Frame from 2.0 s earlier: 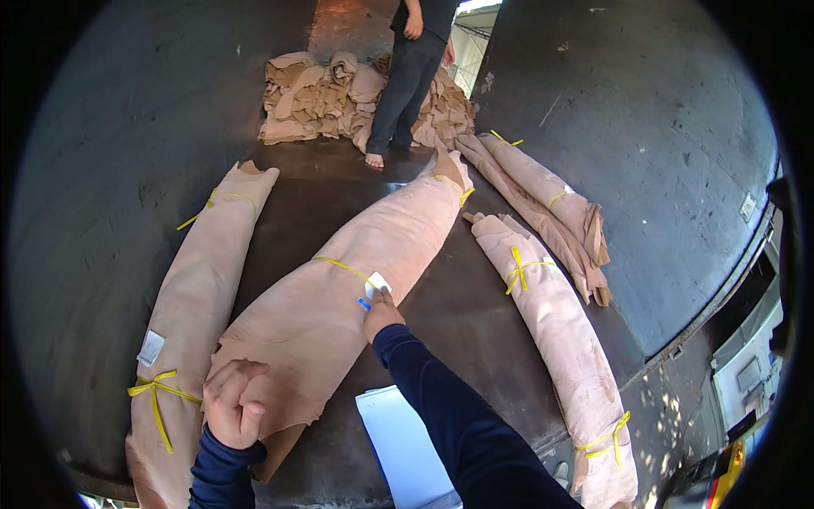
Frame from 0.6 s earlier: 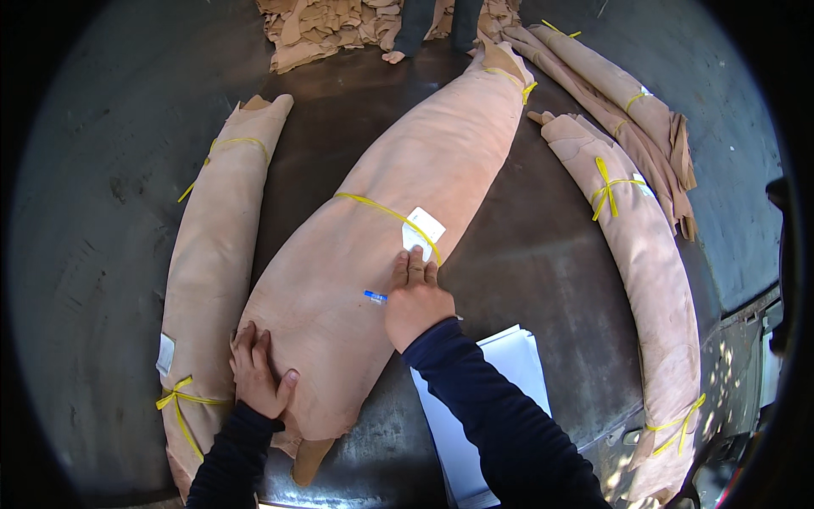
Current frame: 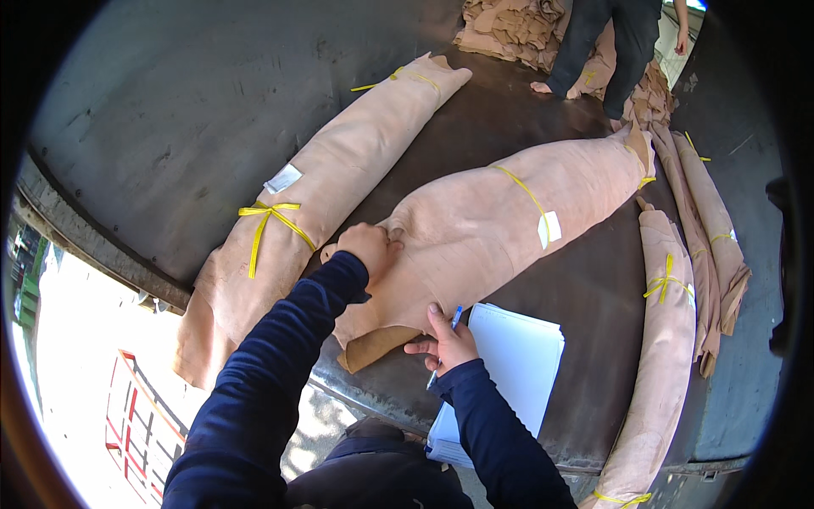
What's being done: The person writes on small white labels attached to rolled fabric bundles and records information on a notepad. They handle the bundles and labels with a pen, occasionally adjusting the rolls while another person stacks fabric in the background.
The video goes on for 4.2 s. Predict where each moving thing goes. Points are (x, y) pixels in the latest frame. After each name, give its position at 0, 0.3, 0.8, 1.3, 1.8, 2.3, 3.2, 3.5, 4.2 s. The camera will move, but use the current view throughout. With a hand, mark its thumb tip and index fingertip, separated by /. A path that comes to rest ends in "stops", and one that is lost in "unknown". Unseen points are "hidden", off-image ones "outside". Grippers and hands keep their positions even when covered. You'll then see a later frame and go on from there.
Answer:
large tan rolled bundle with yellow ties: (490, 229) (476, 242) (601, 167) (624, 150) (695, 179) (634, 321) (628, 322) (625, 327) (628, 318)
blue-capped pen: (445, 344) (444, 374) (611, 279) (729, 159) (706, 316) (650, 420) (683, 374) (688, 366) (669, 382)
left hand: (400, 245)/(377, 248) (381, 246)/(370, 237) (457, 92)/(483, 94) (691, 18)/(708, 39) (710, 101)/(711, 113) (584, 483)/(581, 481) (585, 379)/(601, 378) (581, 373)/(591, 374) (591, 379)/(606, 381)
right hand: (432, 304)/(427, 313) (431, 334)/(430, 345) (673, 83)/(648, 66) unknown

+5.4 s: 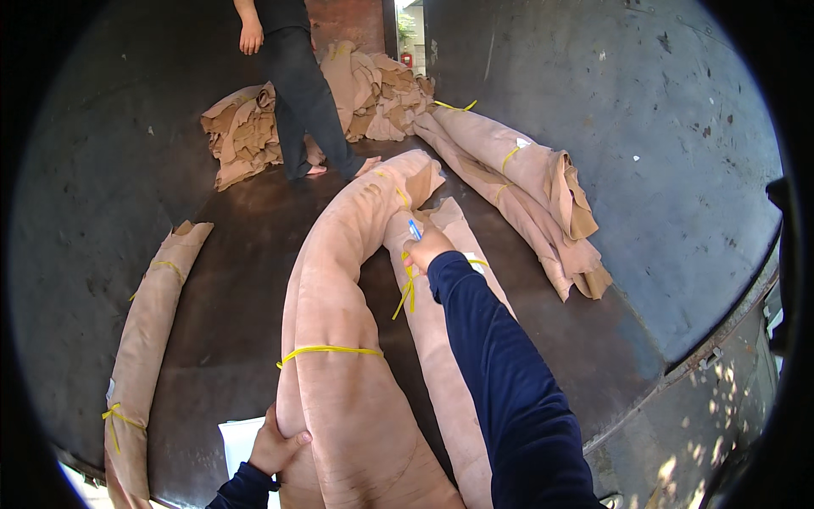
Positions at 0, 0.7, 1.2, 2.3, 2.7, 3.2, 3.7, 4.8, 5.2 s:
large tan rolled bundle with yellow ties: (333, 331) (329, 330) (339, 336) (407, 372) (386, 381) (405, 365) (361, 354) stops
white paper notepad: (244, 456) (244, 456) (244, 456) (244, 456) (244, 456) (278, 481) (291, 470) (211, 456) (177, 436)
blue-capped pen: (416, 230) (373, 392) (404, 385) (465, 460) (492, 488) (498, 477) (346, 481) (331, 337) (380, 292)
left hand: (314, 436)/(284, 404) (313, 482)/(296, 491) (338, 488)/(314, 498) outside outside (243, 483)/(250, 485) (259, 481)/(257, 482) (193, 482)/(201, 483) (144, 461)/(139, 452)
right hand: (403, 250)/(416, 234) (357, 394)/(385, 366) (387, 382)/(411, 396) (551, 481)/(555, 481) (458, 498)/(494, 468) (455, 489)/(498, 463) (337, 488)/(339, 477) (300, 334)/(346, 346) (368, 219)/(362, 270)

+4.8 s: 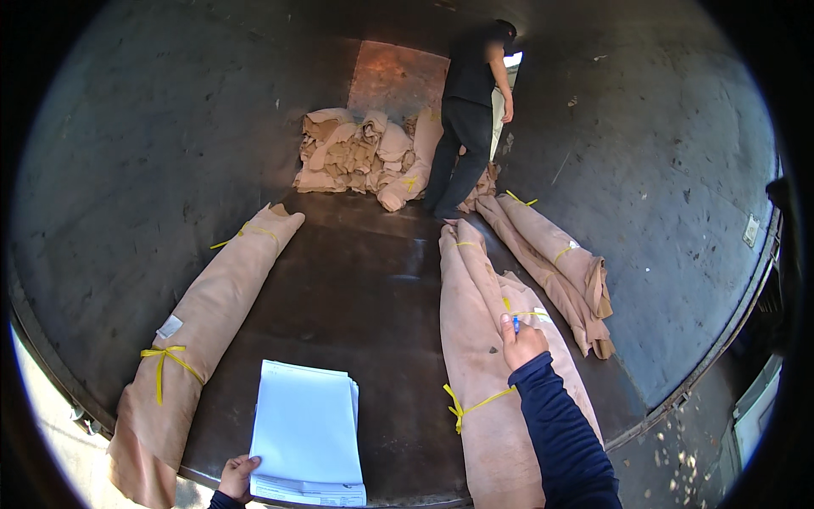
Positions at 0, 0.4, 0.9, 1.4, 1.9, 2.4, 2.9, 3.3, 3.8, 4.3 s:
large tan rolled bundle with yellow ties: (483, 363) (483, 363) (483, 363) (483, 363) (483, 363) (480, 348) (453, 346) stops
white paper notepad: (308, 430) (266, 404) stops
blue-capped pen: (516, 324) (542, 306) (532, 265) (504, 291) (504, 308) (499, 326) (432, 315) (415, 313) (419, 315) (421, 319)
left hand: (254, 459)/(263, 461) (191, 422)/(182, 410) (280, 449)/(278, 435) (308, 478)/(308, 462) (327, 452)/(325, 438) (274, 459)/(270, 446) (265, 410)/(268, 398) (300, 436)/(306, 429) (339, 446)/(341, 436) (408, 457)/(406, 420)
right hand: (505, 318)/(512, 335) (550, 267)/(528, 293) (527, 256)/(522, 257) (502, 286)/(495, 285) (496, 297)/(497, 288) (487, 321)/(492, 314) (415, 323)/(438, 308) (403, 322)/(422, 307) (404, 324)/(423, 310) (397, 328)/(429, 311)

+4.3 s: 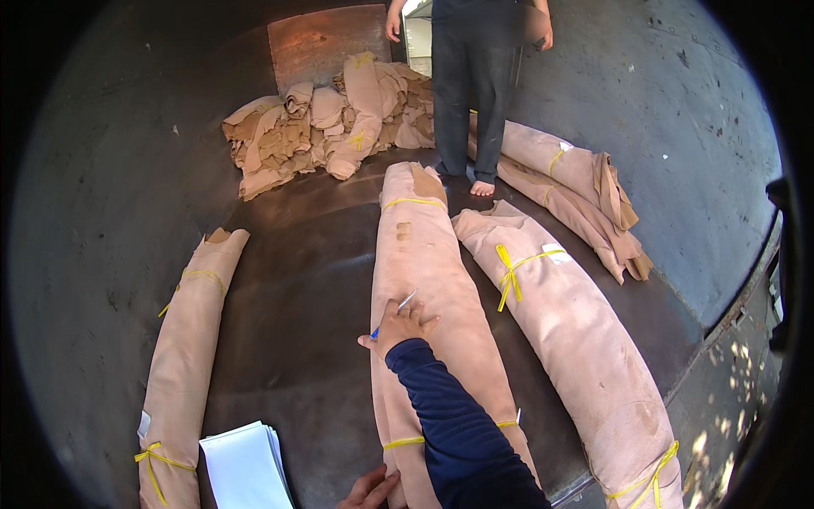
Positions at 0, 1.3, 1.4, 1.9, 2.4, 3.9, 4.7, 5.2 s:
large tan rolled bundle with yellow ties: (435, 350) (430, 343) (429, 345) (405, 351) (401, 354) (406, 358) (408, 382) (398, 416)
blue-capped pen: (392, 316) (410, 319) (410, 319) (432, 312) (436, 315) (438, 316) (437, 309) (448, 394)
left hand: outside/(394, 474) outside/(393, 461) outside/(393, 459) (448, 503)/(404, 452) (448, 494)/(417, 455) unknown
right hand: (364, 340)/(401, 300) (391, 343)/(410, 298) (393, 343)/(411, 298) (410, 334)/(430, 291) (414, 333)/(434, 290) (417, 333)/(435, 291) (419, 325)/(433, 288) (435, 419)/(442, 376)

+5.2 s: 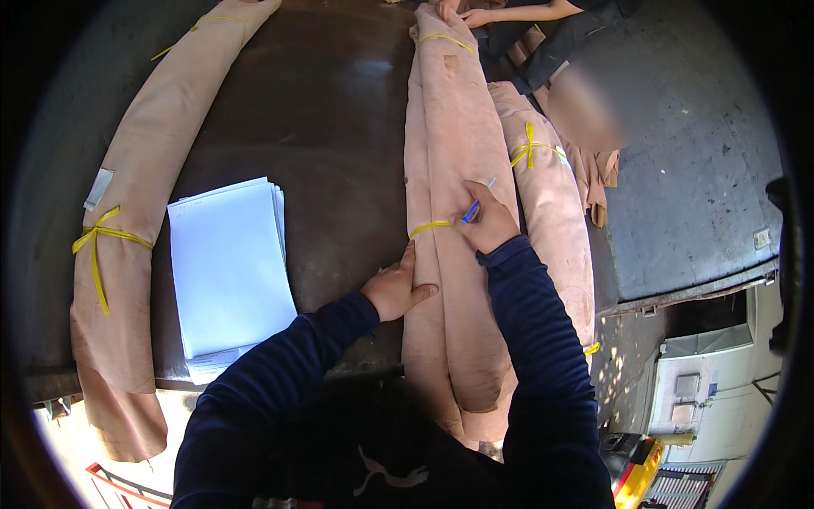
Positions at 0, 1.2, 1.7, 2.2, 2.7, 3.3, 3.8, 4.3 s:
large tan rolled bundle with yellow ties: (458, 197) (470, 192) (476, 201) (489, 216) (474, 194) (470, 186) stops
blue-capped pen: (478, 202) (541, 368) (501, 367) (497, 378) (413, 412) (508, 266) (484, 232) (485, 232)
left hand: (435, 291)/(405, 243) (406, 277)/(393, 245) (400, 273)/(375, 267) (401, 311)/(381, 286) (470, 244)/(455, 205) (461, 244)/(463, 216) (463, 249)/(471, 218) (461, 249)/(464, 224)
right hand: (459, 221)/(476, 187) (537, 359)/(529, 364) (493, 367)/(485, 371) (483, 390)/(479, 385) (419, 419)/(421, 408) (500, 275)/(491, 282) (473, 231)/(466, 236) (474, 226)/(468, 237)

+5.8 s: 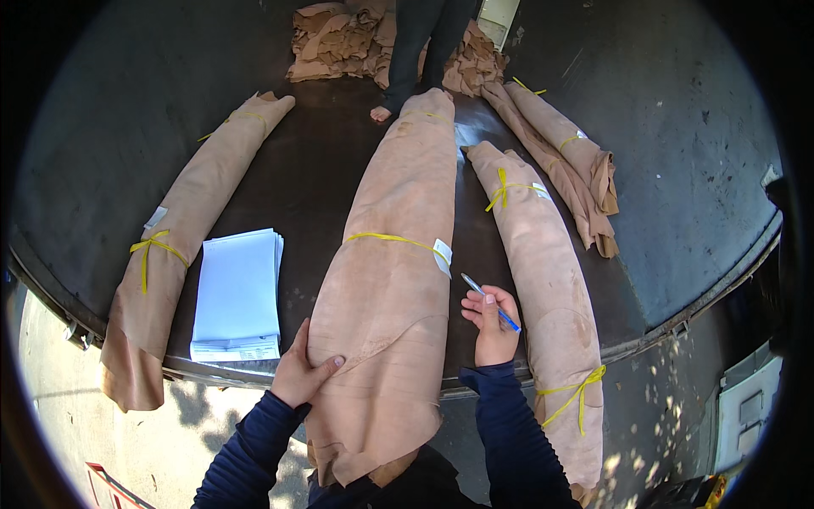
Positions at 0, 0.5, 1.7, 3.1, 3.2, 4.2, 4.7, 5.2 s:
large tan rolled bundle with yellow ties: (397, 242) (405, 244) (442, 235) (429, 203) (429, 203) (429, 203) (429, 203) (401, 225)
blue-capped pen: (490, 303) (410, 359) (448, 303) (583, 105) (580, 102) (594, 114) (581, 276) (587, 304)
left hand: (340, 360)/(306, 320) (318, 375)/(303, 344) (263, 390)/(270, 395) (312, 413)/(297, 417) (312, 414)/(296, 418) (304, 418)/(304, 425) (301, 417)/(295, 424) (320, 404)/(321, 410)
right hand: (491, 295)/(481, 289) (396, 362)/(407, 336) (433, 317)/(447, 286) (572, 101)/(577, 104) (571, 99)/(575, 103) (582, 112)/(584, 121) (574, 273)/(575, 267) (576, 309)/(585, 299)

